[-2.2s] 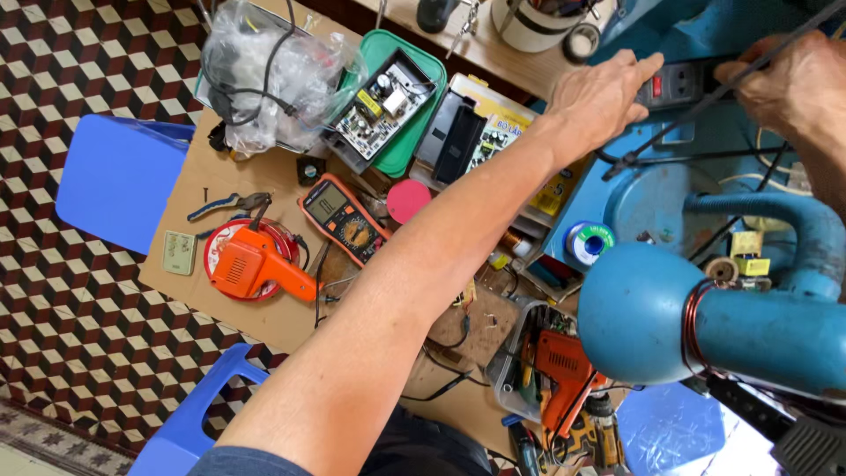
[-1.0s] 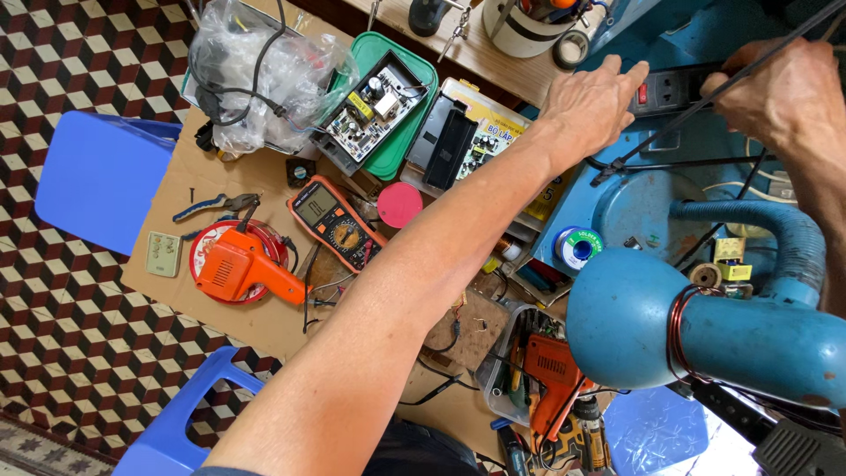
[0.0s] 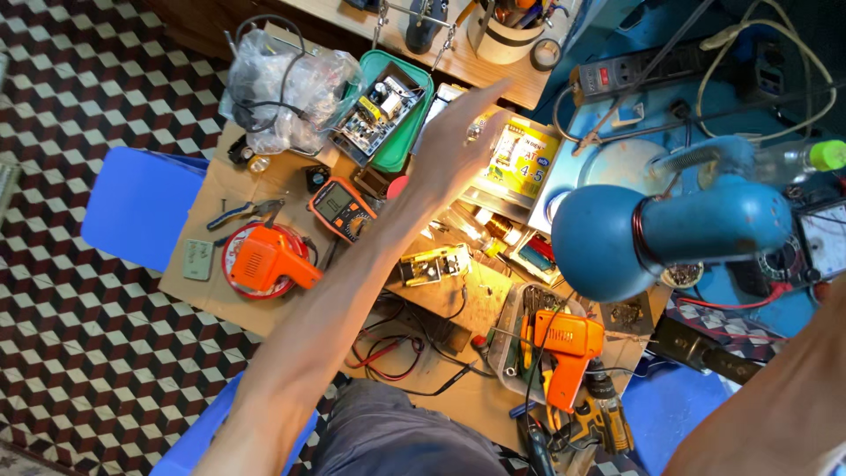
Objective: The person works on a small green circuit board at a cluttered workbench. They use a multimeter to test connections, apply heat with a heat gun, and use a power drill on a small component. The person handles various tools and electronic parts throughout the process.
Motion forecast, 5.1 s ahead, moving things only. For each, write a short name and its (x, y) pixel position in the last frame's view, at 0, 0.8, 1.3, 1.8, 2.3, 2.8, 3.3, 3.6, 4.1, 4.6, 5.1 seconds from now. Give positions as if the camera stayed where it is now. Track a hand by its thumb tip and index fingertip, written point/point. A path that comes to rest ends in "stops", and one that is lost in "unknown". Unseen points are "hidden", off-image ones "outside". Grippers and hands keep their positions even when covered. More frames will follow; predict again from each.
small green circuit board: (435, 264) (442, 271) (434, 282) (417, 281) (417, 281) (417, 281) (417, 281) (417, 281) (417, 281) (441, 273) (448, 274)
thin black lead wire: hidden hidden (497, 315) (505, 309) (435, 392) (427, 384) (371, 398) hidden hidden hidden (480, 304)
left hand: (498, 127)/(501, 89) (434, 290)/(427, 245) (418, 315)/(414, 261) (399, 369)/(398, 321) (421, 399)/(427, 394) (409, 401)/(413, 390) (350, 390)/(357, 383) (297, 196)/(309, 196) (346, 249)/(350, 248) (427, 290)/(427, 258) (427, 289)/(433, 257)
right hand: (813, 206)/(790, 201) (511, 428)/(530, 406) (495, 316)/(505, 305) (503, 309)/(508, 310) (436, 397)/(441, 387) (439, 389)/(440, 374) (387, 391)/(384, 384) (420, 367)/(419, 341) (456, 409)/(449, 395) (461, 370)/(458, 356) (477, 314)/(474, 305)

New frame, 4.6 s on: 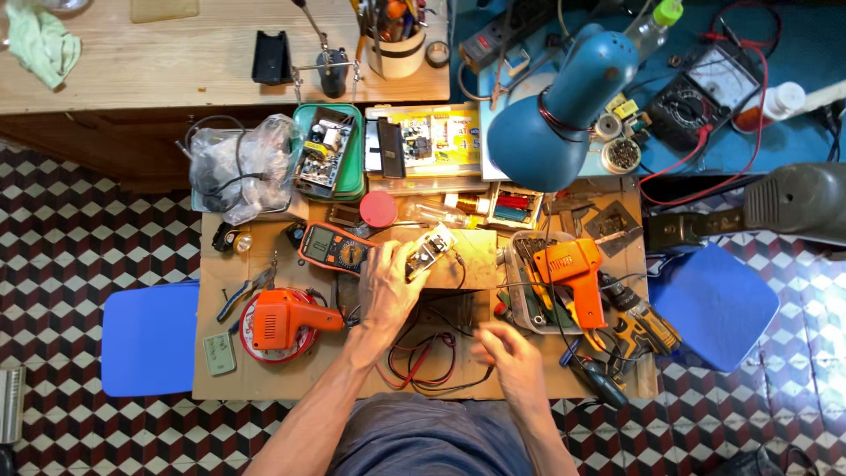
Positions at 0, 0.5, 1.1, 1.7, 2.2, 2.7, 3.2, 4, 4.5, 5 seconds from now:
small green circuit board: (427, 251) (432, 248) (436, 241) (443, 253) (439, 276) (441, 272) (442, 273) (437, 260) stops
thin black lead wire: hidden (473, 265) (479, 266) (492, 263) (482, 262) (479, 262) (477, 264) (485, 272) (478, 291) (475, 290)
left hand: (423, 273)/(410, 245) (422, 270)/(413, 240) (431, 265)/(420, 229) (433, 269)/(422, 241) (420, 258)/(424, 270) (414, 250)/(421, 268) (418, 252)/(423, 270) (432, 272)/(427, 258) (419, 283)/(416, 250) (421, 278)/(416, 253)
right hand: (484, 330)/(479, 324) (473, 273)/(470, 270) (481, 278)/(476, 270) (498, 271)/(492, 267) (491, 273)/(488, 262) (485, 274)/(483, 267) (483, 275)/(480, 268) (487, 280)/(484, 275) (487, 296)/(485, 292) (483, 296)/(480, 293)

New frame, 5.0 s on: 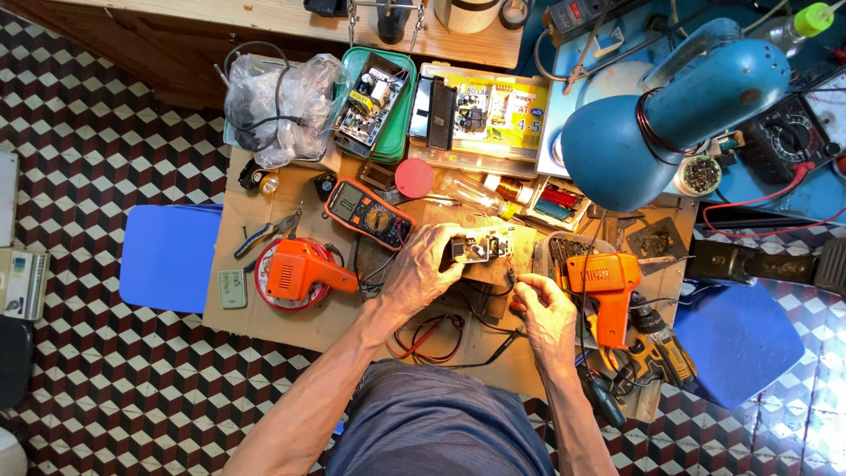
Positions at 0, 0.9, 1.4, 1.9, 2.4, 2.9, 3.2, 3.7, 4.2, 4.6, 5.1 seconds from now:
small green circuit board: (478, 247) (477, 251) (474, 248) (477, 245) (480, 242) (480, 240) (480, 240) (481, 235) (482, 236) (487, 238) (530, 242)
left hand: (460, 258)/(460, 231) (462, 265)/(459, 232) (454, 263)/(457, 234) (453, 262)/(457, 229) (459, 264)/(459, 231) (460, 259)/(458, 250) (461, 254)/(457, 248) (463, 241)/(456, 237) (464, 239)/(457, 236) (467, 244)/(462, 240) (492, 239)/(499, 228)
right hand: (521, 285)/(517, 280) (519, 285)/(516, 279) (520, 282)/(515, 277) (519, 283)/(515, 279) (519, 283)/(514, 279) (517, 282)/(512, 278) (518, 282)/(513, 279) (518, 284)/(513, 280) (519, 284)/(514, 280) (528, 278)/(523, 273) (533, 267)/(558, 230)

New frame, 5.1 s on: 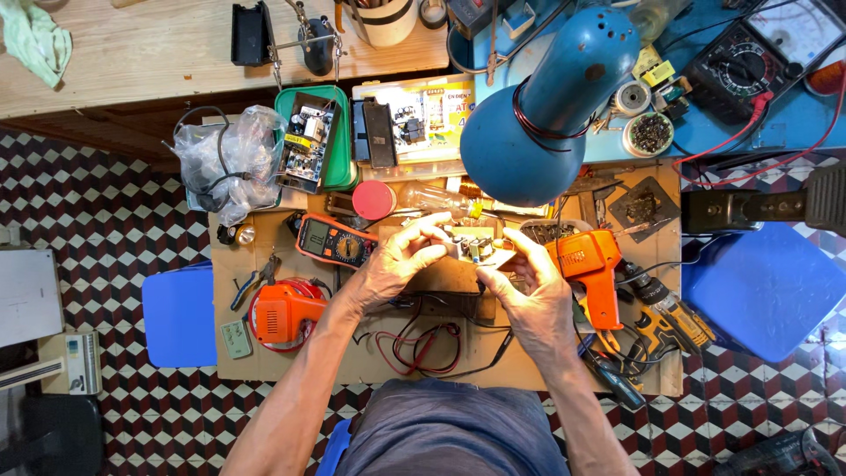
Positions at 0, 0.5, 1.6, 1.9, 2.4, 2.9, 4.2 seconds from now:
small green circuit board: (478, 249) (481, 245) (464, 252) (463, 254) (459, 259) (445, 267) (451, 242)
left hand: (442, 253)/(448, 239) (446, 250)/(453, 243) (456, 276)/(455, 241) (455, 282)/(448, 233) (443, 287)/(441, 247) (444, 276)/(441, 260) (433, 245)/(448, 237)
right hand: (482, 275)/(504, 231) (486, 267)/(509, 237) (492, 272)/(497, 239) (492, 272)/(498, 238) (491, 271)/(500, 238) (477, 267)/(480, 243) (465, 257)/(473, 248)

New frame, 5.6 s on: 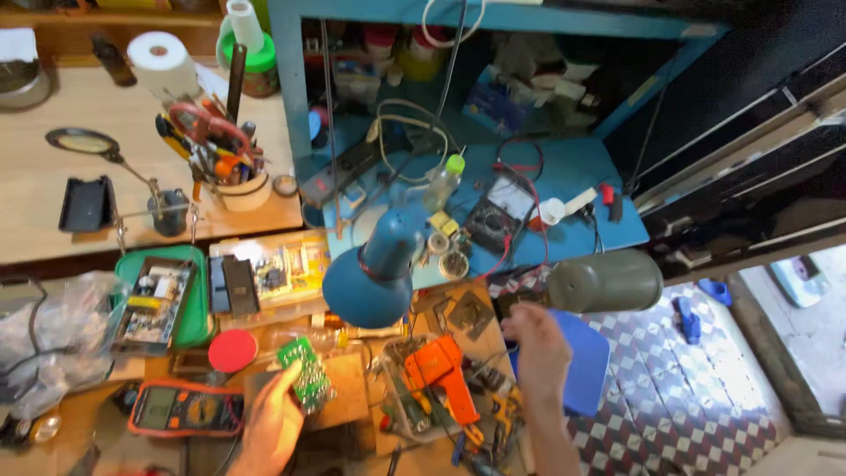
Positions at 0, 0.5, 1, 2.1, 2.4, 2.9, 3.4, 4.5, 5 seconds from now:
small green circuit board: (305, 374) (344, 294) (355, 293) (366, 283) (365, 280) (365, 280) (366, 278) (370, 277) (379, 276)
orange soldering gun: (438, 366) (481, 285) (496, 289) (570, 212) (566, 215) (573, 219) (574, 218) (562, 271) (472, 305)
left hand: (294, 362)/(305, 350) (330, 288)/(337, 275) (347, 296)/(349, 280) (350, 286)/(359, 267) (351, 284)/(358, 266) (350, 284)/(357, 267) (351, 281)/(359, 265) (353, 278)/(365, 265) (362, 277)/(375, 267)
right hand: (520, 313)/(519, 305) (504, 308)/(522, 287) (509, 316)/(526, 290) (531, 217)/(539, 216) (530, 220)/(539, 216) (534, 219)/(541, 218) (534, 219)/(539, 220) (518, 274)/(520, 267) (432, 328)/(434, 311)

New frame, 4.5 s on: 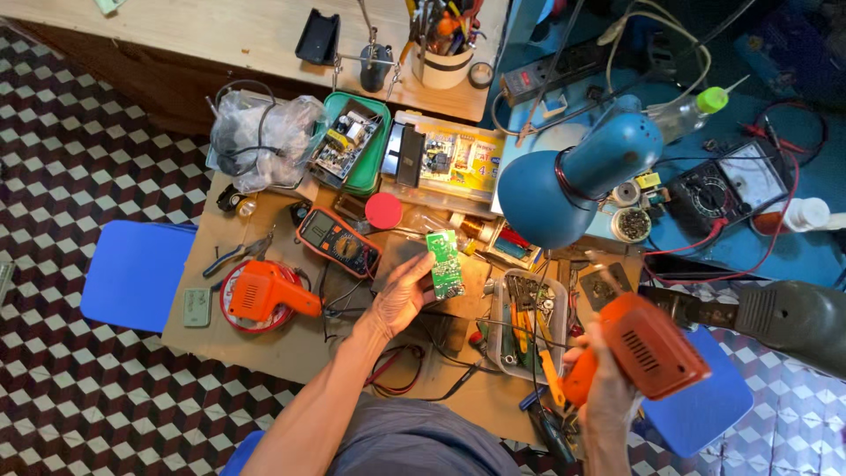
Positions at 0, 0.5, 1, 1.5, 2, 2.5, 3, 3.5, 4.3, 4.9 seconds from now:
orange soldering gun: (644, 346) (531, 336) (530, 332) (531, 332) (535, 333) (525, 332) stops
right hand: (592, 328)/(596, 323) (484, 338)/(492, 324) (484, 330)/(491, 322) (487, 331)/(491, 320) (491, 331)/(494, 324) (478, 330)/(482, 328) (476, 328)/(479, 323) (475, 330)/(478, 323) (476, 334)/(481, 326) (479, 328)/(482, 327)

